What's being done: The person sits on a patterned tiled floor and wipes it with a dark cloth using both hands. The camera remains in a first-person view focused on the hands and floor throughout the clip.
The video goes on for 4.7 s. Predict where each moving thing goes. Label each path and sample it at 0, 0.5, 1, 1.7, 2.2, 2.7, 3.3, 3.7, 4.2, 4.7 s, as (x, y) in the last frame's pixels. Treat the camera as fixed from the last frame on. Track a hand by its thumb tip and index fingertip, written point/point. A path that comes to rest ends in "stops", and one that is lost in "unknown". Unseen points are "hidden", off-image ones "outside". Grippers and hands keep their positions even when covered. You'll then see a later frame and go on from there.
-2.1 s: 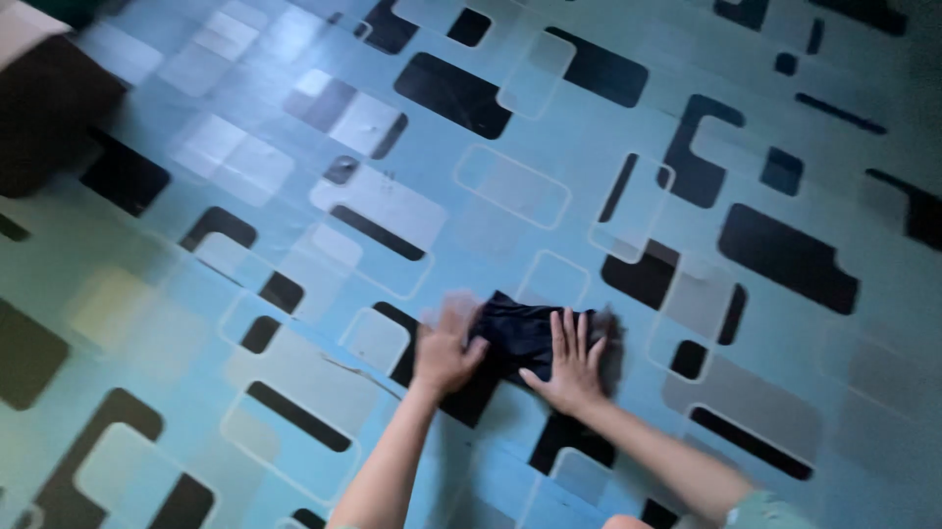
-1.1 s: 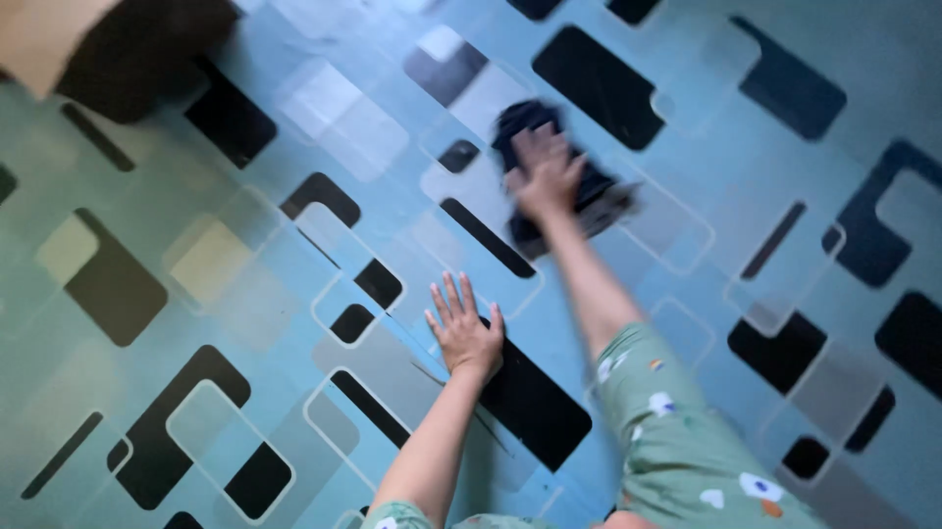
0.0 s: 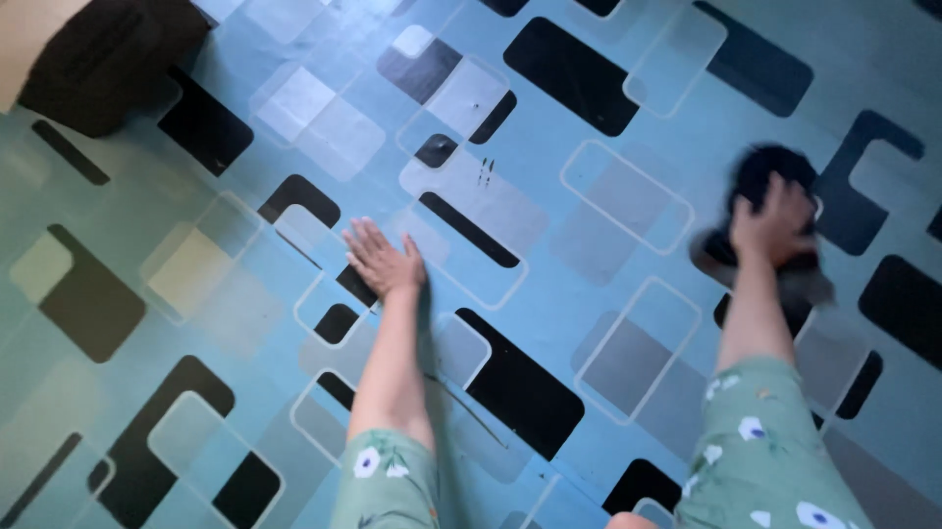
dark cloth with gray band: (767, 225) (632, 116) (320, 179) (744, 153) (701, 215) (461, 187) (855, 314) (639, 278) (592, 357) (839, 279)
left hand: (411, 238)/(368, 220) (409, 232)/(362, 216) (407, 252)/(385, 231) (413, 232)/(367, 216) (412, 229)/(364, 214) (407, 232)/(374, 214) (403, 224)/(369, 204) stops
right hand: (739, 197)/(777, 170) (592, 101)/(621, 67) (300, 201)/(274, 173) (721, 129)/(749, 103) (674, 191)/(702, 164) (438, 193)/(424, 157) (843, 277)/(883, 261) (609, 274)/(631, 235) (566, 371)/(555, 335) (820, 238)/(866, 231)

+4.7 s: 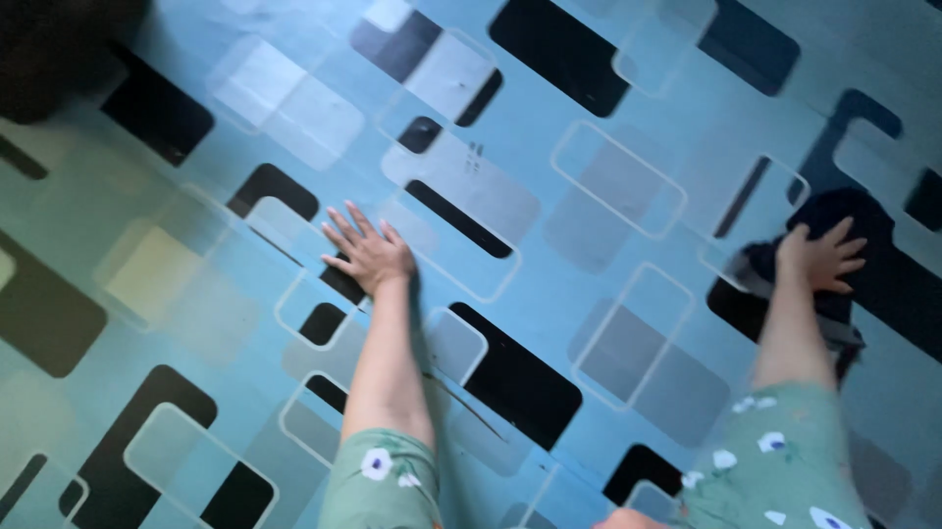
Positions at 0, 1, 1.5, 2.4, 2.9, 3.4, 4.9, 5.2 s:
dark cloth with gray band: (818, 267) (333, 126) (713, 117) (521, 50) (285, 151) (694, 100) (812, 332) (798, 275)
left hand: (383, 225)/(345, 204) (389, 232)/(361, 213) (385, 226)/(345, 205) (387, 222)/(344, 201) (387, 246)/(364, 220) (387, 228)/(346, 206) (389, 221)/(352, 202) (385, 217)/(347, 199)
right hand: (802, 227)/(846, 220) (310, 144)/(282, 109) (691, 100)/(719, 70) (479, 59)/(511, 16) (262, 168)/(236, 134) (672, 86)/(699, 58) (785, 312)/(828, 288) (774, 247)/(825, 238)

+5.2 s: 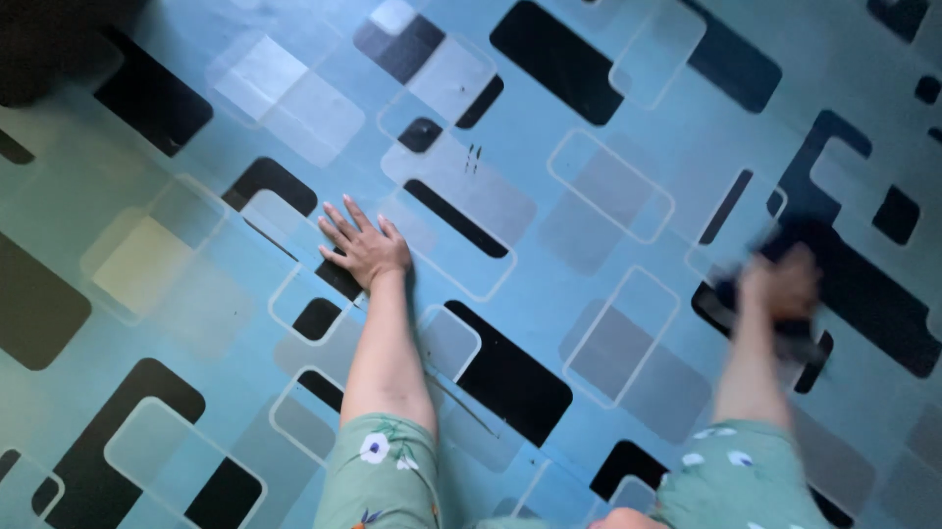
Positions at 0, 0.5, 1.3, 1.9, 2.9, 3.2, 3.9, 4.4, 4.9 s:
dark cloth with gray band: (780, 288) (430, 185) (839, 361) (488, 287) (718, 253) (472, 249) (693, 123) (820, 301) (523, 163)
right hand: (758, 260)/(806, 252) (406, 202)/(396, 156) (845, 324)/(885, 326) (461, 301)/(464, 252) (685, 244)/(716, 213) (448, 260)/(441, 223) (662, 113)/(692, 79) (814, 266)/(854, 262) (496, 170)/(503, 127)

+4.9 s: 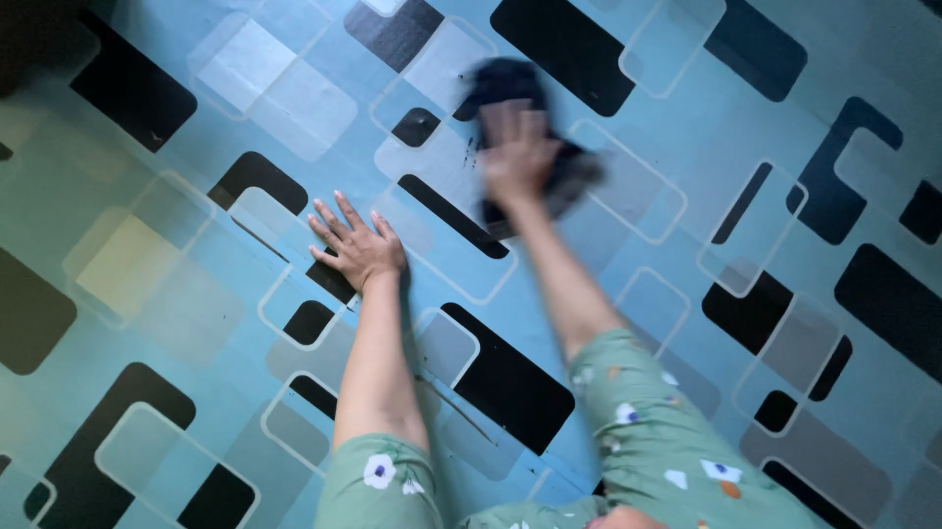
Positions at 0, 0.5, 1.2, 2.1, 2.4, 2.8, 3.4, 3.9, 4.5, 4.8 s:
dark cloth with gray band: (524, 147) (598, 268) (605, 387) (290, 226) (510, 195) (664, 295) (230, 248) (562, 161) (728, 279) (482, 100)
left hand: (378, 218)/(338, 197) (377, 226)/(339, 206) (376, 305)/(353, 273) (236, 296)/(201, 271) (235, 291)/(195, 265) (224, 287)/(185, 261) (234, 296)/(200, 273) (221, 290)/(181, 263) (222, 286)/(182, 260) (226, 290)/(189, 262)
right hand: (496, 155)/(502, 108) (560, 274)/(568, 233) (568, 376)/(584, 340) (273, 240)/(246, 199) (491, 188)/(492, 152) (643, 262)/(677, 244) (220, 277)/(179, 237) (536, 150)/(547, 113) (713, 237)/(755, 236) (447, 107)/(470, 63)

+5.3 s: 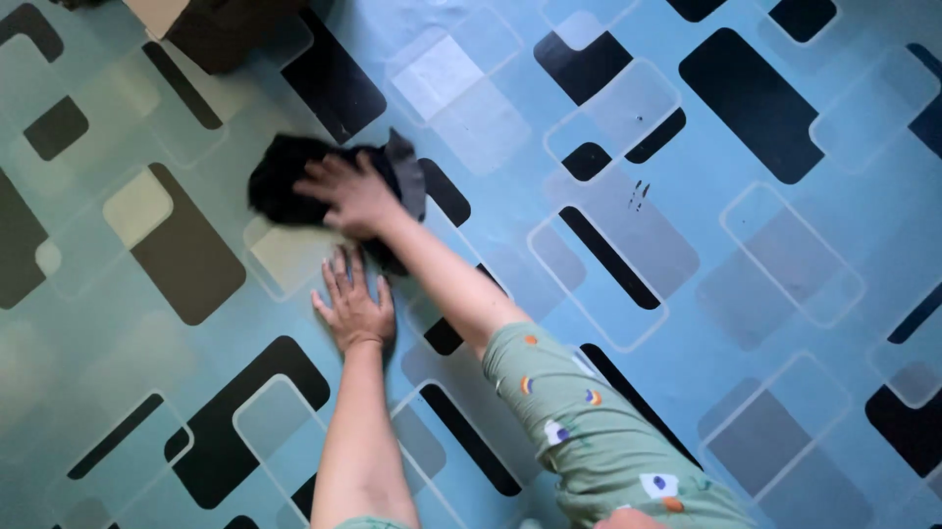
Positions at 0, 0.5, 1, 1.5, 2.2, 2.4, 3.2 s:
dark cloth with gray band: (337, 193) (803, 195) (894, 446) (464, 233) outside (912, 440) (467, 164)
right hand: (328, 213)/(304, 181) (770, 177)/(812, 152) (880, 415)/(937, 429) (445, 243)/(446, 198) (916, 519)/outside (900, 395)/outside (439, 174)/(443, 130)

